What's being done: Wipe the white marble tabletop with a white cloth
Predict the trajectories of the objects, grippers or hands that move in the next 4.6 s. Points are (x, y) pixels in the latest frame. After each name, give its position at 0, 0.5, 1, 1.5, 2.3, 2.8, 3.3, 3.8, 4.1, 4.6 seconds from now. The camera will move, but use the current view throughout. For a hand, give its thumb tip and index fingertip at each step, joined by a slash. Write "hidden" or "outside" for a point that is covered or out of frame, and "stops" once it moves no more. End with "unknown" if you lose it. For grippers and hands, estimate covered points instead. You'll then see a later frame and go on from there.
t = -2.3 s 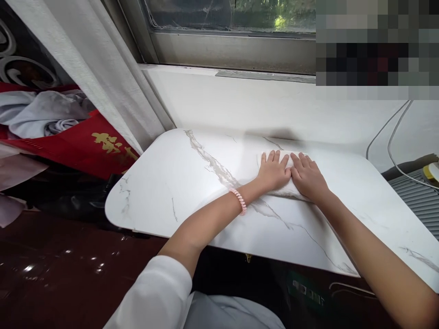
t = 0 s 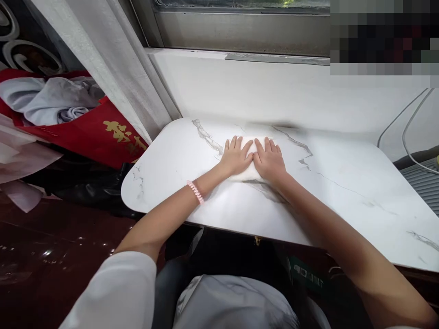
folded white cloth: (250, 161) (238, 200) (232, 157) (227, 137) (221, 157) (199, 194) (199, 165) (198, 137) (196, 132) (184, 138)
left hand: (252, 154)/(251, 142) (239, 194)/(239, 175) (230, 148)/(232, 138) (227, 129)/(231, 122) (220, 148)/(223, 139) (198, 184)/(203, 169) (196, 156)/(200, 146) (198, 127)/(202, 122) (196, 121)/(201, 116) (182, 129)/(187, 123)
right hand: (256, 153)/(255, 141) (244, 194)/(245, 174) (234, 148)/(235, 138) (233, 129)/(234, 125) (226, 150)/(229, 138) (200, 189)/(207, 169) (200, 157)/(201, 147) (202, 129)/(204, 121) (201, 123)/(203, 117) (185, 133)/(189, 123)

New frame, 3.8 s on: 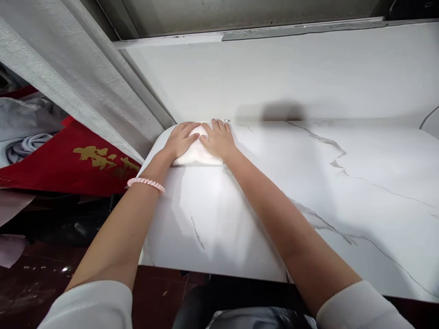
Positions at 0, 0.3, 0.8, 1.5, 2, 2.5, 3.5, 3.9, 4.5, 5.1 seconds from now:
folded white cloth: (198, 145) (195, 138) (182, 148) (165, 220) (195, 211) (228, 145) (253, 181) (288, 235) (287, 151) (294, 141)
left hand: (198, 133)/(201, 125) (194, 125)/(198, 119) (179, 138)/(183, 129) (163, 207)/(169, 185) (196, 192)/(198, 174) (227, 135)/(225, 125) (254, 172)/(247, 155) (293, 224)/(280, 196) (287, 141)/(282, 130) (295, 129)/(289, 119)
right hand: (203, 135)/(203, 124) (200, 128)/(201, 119) (183, 143)/(186, 129) (167, 219)/(173, 190) (200, 202)/(203, 176) (234, 136)/(231, 127) (262, 175)/(256, 156) (299, 230)/(288, 198) (292, 142)/(284, 130) (298, 131)/(291, 120)

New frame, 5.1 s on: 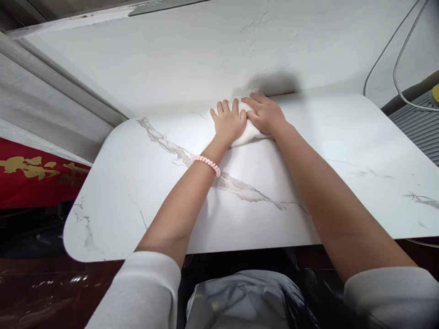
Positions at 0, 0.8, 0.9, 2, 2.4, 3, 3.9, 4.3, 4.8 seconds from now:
folded white cloth: (246, 123) (288, 204) (292, 209) (310, 121) (313, 117) (359, 183) (377, 147) (347, 116) (334, 111)
left hand: (241, 111)/(238, 101) (293, 191)/(279, 165) unknown
right hand: (246, 112)/(241, 101) (298, 196)/(285, 169) (303, 202)/(291, 174) (316, 107)/(308, 97) (322, 102)/(315, 92) (372, 171)/(366, 148) (384, 134)/(379, 118) (354, 104)/(351, 90) unknown

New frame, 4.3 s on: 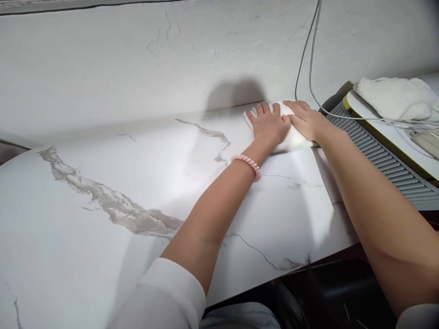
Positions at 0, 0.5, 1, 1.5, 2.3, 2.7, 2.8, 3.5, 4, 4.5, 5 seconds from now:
folded white cloth: (285, 127) (273, 123) (273, 172) (259, 216) (219, 137) (218, 133) (218, 136) (202, 232) (175, 231) (162, 156) (163, 144)
left hand: (281, 116)/(278, 107) (273, 112)/(268, 103) (275, 161)/(267, 142) (261, 209)/(252, 180) (214, 125)/(212, 115) (212, 121)/(210, 111) (211, 124)/(208, 114) (194, 225)/(192, 194) (164, 222)/(167, 192) (149, 146)/(155, 133) (151, 135)/(154, 121)

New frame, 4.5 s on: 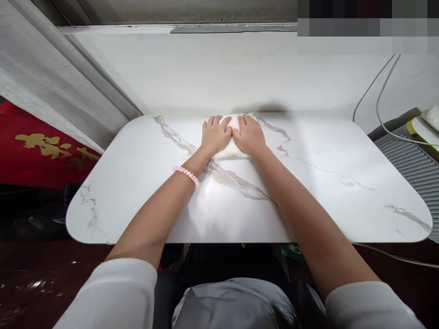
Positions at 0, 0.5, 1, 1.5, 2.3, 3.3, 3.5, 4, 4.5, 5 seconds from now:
folded white cloth: (230, 137) (231, 129) (219, 164) (200, 207) (186, 133) (155, 190) (138, 214) (127, 192) (141, 143) (148, 130)
left hand: (228, 127)/(230, 118) (229, 120)/(230, 110) (216, 155)/(217, 142) (196, 195)/(200, 175) (181, 123)/(185, 115) (149, 179)/(155, 163) (130, 204)/(139, 183) (121, 178)/(131, 163) (133, 133)/(139, 125) (143, 119)/(147, 113)
right hand: (235, 129)/(238, 118) (235, 121)/(237, 111) (220, 157)/(223, 140) (201, 199)/(206, 174) (186, 123)/(188, 119) (152, 184)/(159, 162) (132, 210)/(140, 182) (121, 183)/(128, 163) (135, 135)/(138, 126) (145, 121)/(145, 114)

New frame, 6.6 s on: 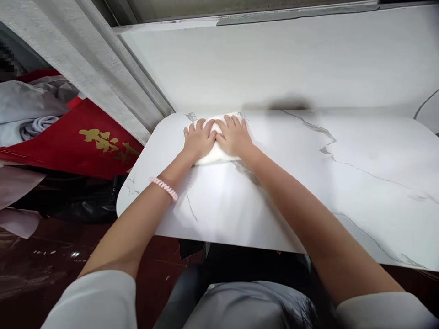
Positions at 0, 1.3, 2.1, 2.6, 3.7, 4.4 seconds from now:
folded white cloth: (215, 140) (254, 200) (270, 135) (276, 126) (327, 218) (326, 140)
left hand: (213, 131)/(213, 122) (252, 188)/(248, 167) (269, 126)/(267, 116) (274, 114)/(272, 105) (334, 208)/(320, 178) (332, 127)/(329, 118)
right hand: (218, 134)/(216, 122) (258, 192)/(253, 170) (273, 127)/(269, 117) (284, 109)/(276, 107) (340, 215)/(330, 184) (336, 126)/(329, 117)

